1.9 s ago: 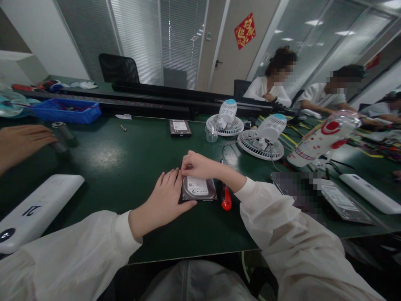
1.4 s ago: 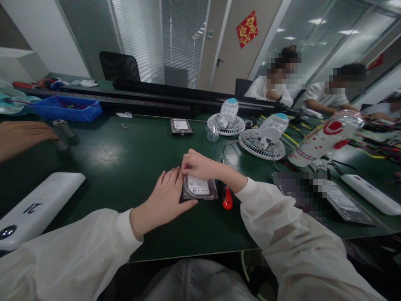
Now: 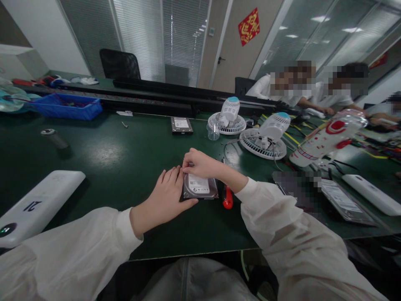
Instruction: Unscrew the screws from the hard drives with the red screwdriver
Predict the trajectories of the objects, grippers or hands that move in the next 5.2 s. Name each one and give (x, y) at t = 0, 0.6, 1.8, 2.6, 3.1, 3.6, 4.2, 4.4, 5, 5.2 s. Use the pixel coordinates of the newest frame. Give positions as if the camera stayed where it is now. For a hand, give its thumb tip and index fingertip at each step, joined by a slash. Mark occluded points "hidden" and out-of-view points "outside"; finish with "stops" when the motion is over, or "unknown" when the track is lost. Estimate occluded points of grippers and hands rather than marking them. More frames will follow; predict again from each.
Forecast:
red and black screwdriver: (227, 192) (227, 192) (227, 192) (227, 192) (229, 188) (256, 166) (220, 131) (202, 142) stops
right hand: (184, 170)/(185, 173) (184, 170)/(184, 173) (183, 170)/(185, 174) (218, 214)/(224, 190) (221, 204)/(227, 191) (267, 167)/(265, 159) (227, 127)/(234, 108) (209, 139)/(205, 122) (208, 141)/(203, 125) (208, 141)/(203, 125)

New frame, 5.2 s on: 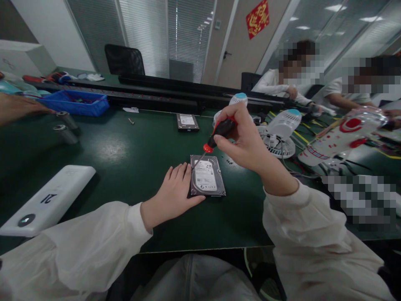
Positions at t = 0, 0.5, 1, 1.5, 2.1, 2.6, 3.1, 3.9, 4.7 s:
red and black screwdriver: (214, 140) (208, 139) (208, 139) (214, 135) (211, 137) (211, 137) (210, 136) (210, 135) (240, 161)
right hand: (217, 138)/(213, 122) (199, 139)/(202, 119) (201, 129)/(203, 119) (212, 124)/(215, 115) (209, 126)/(212, 121) (209, 126)/(211, 120) (204, 128)/(209, 120) (207, 123)/(210, 117) (244, 170)/(242, 173)

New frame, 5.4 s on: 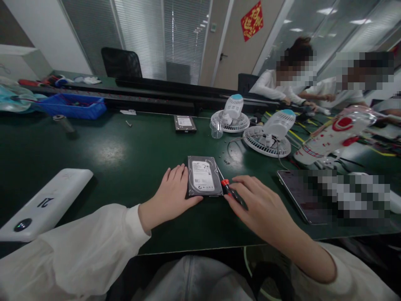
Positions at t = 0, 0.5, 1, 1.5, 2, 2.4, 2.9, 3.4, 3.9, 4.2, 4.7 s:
right hand: (227, 194)/(229, 191) (192, 165)/(190, 168) (191, 167)/(189, 171) stops

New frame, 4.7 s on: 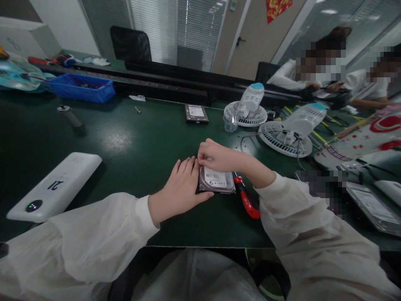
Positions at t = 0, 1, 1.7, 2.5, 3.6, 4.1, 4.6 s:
right hand: (200, 161)/(202, 164) (200, 161)/(200, 164) (200, 161)/(201, 165) (201, 161)/(201, 164) (202, 161)/(201, 165) (206, 154)/(205, 158) (257, 147)/(257, 151)

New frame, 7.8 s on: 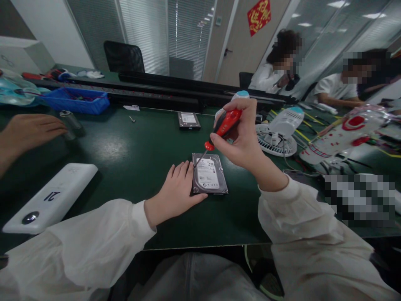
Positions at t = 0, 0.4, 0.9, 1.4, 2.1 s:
red and black screwdriver: hidden (213, 133) (217, 138) (218, 134) (221, 132)

